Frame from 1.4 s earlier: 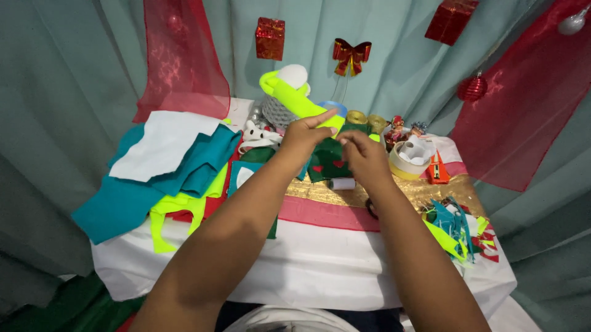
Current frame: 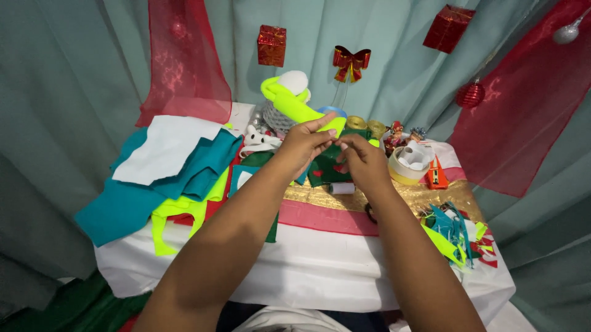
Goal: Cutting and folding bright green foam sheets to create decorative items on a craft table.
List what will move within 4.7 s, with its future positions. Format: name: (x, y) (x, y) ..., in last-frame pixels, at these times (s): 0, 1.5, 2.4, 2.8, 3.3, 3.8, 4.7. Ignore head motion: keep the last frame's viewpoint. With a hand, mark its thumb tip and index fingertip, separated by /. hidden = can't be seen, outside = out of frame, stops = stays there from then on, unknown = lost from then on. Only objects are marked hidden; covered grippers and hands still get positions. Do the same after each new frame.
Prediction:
sewing needle with thread: (337, 140) (336, 141) (342, 143) (364, 139) (521, 162) (518, 173) (338, 143)
left hand: (336, 132)/(332, 112) (338, 133)/(335, 111) (338, 139)/(337, 118) (329, 145)/(331, 125) (327, 138)/(327, 119) (326, 136)/(325, 115) (336, 135)/(337, 112)
right hand: (345, 145)/(337, 143) (341, 145)/(335, 144) (341, 141)/(340, 135) (380, 133)/(378, 128) (546, 151)/(545, 146) (536, 160)/(535, 153) (338, 149)/(338, 145)

